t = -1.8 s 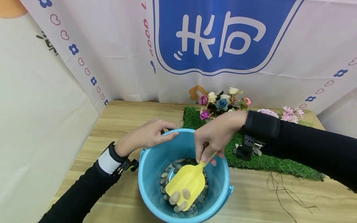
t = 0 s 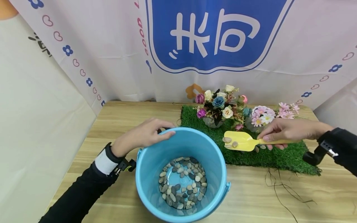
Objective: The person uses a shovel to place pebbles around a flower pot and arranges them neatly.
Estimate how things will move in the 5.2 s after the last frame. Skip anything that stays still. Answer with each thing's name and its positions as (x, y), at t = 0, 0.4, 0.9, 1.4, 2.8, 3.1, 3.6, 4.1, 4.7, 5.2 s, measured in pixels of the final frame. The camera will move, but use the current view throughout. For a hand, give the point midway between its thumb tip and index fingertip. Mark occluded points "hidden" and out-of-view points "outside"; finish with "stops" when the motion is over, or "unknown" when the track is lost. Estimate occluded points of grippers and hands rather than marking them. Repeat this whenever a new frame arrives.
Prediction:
yellow plastic shovel: (247, 142) (245, 146) (242, 147) (243, 144) (227, 125) (206, 132) (182, 154) (182, 163) (184, 171) (179, 177)
right hand: (258, 142) (253, 148) (250, 149) (250, 146) (239, 128) (215, 133) (192, 149) (184, 154) (179, 159) (180, 167)

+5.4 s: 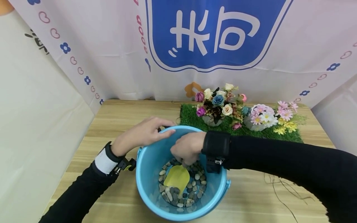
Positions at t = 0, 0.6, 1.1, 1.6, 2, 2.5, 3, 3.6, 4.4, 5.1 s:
yellow plastic shovel: (179, 175) (179, 180) (180, 182) (182, 182) (180, 181) (183, 180) (181, 180) (185, 178) (200, 158) (238, 127)
scoopful of gray and white pebbles: hidden (172, 195) (172, 197) (173, 198) (172, 200) (174, 200) (173, 200) (174, 199) (186, 173) (222, 131)
right hand: (179, 166) (183, 168) (185, 170) (188, 168) (186, 167) (190, 165) (185, 166) (193, 163) (211, 147) (251, 124)

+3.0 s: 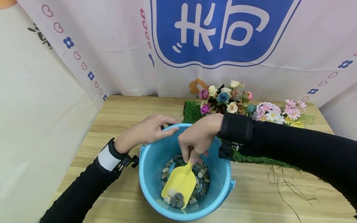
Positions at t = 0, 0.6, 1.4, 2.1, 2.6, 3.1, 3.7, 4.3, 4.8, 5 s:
yellow plastic shovel: (184, 178) (188, 177) (204, 158) (244, 126) (244, 136) (238, 140) (234, 140) (235, 138) (243, 139) (245, 140)
scoopful of gray and white pebbles: (175, 198) (177, 198) (189, 172) (226, 129) (229, 136) (224, 139) (220, 137) stops
right hand: (188, 164) (197, 162) (215, 146) (257, 124) (254, 139) (245, 143) (238, 141) (239, 140) (247, 137) (250, 139)

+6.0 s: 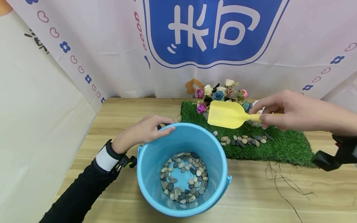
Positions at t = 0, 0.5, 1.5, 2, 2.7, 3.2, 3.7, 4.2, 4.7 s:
yellow plastic shovel: (237, 116) (206, 135) (185, 165) (187, 168) (182, 171) (180, 172) (179, 172) (179, 173) (177, 177)
right hand: (249, 116) (213, 137) (187, 156) (190, 159) (185, 161) (185, 162) (184, 161) (185, 166) (183, 169)

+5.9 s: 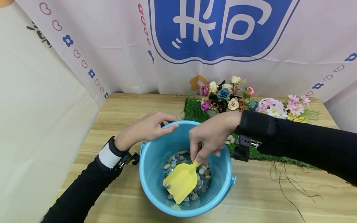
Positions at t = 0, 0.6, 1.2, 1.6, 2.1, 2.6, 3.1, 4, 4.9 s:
yellow plastic shovel: (186, 177) (179, 176) (187, 173) (207, 148) (241, 123) (238, 131) (232, 133) (251, 133) (280, 148)
scoopful of gray pebbles: (168, 186) (165, 190) (167, 186) (183, 156) (217, 123) (218, 130) (216, 131) (219, 132) (219, 132)
right hand: (192, 164) (185, 164) (197, 157) (221, 138) (255, 119) (248, 129) (238, 133) (259, 132) (283, 157)

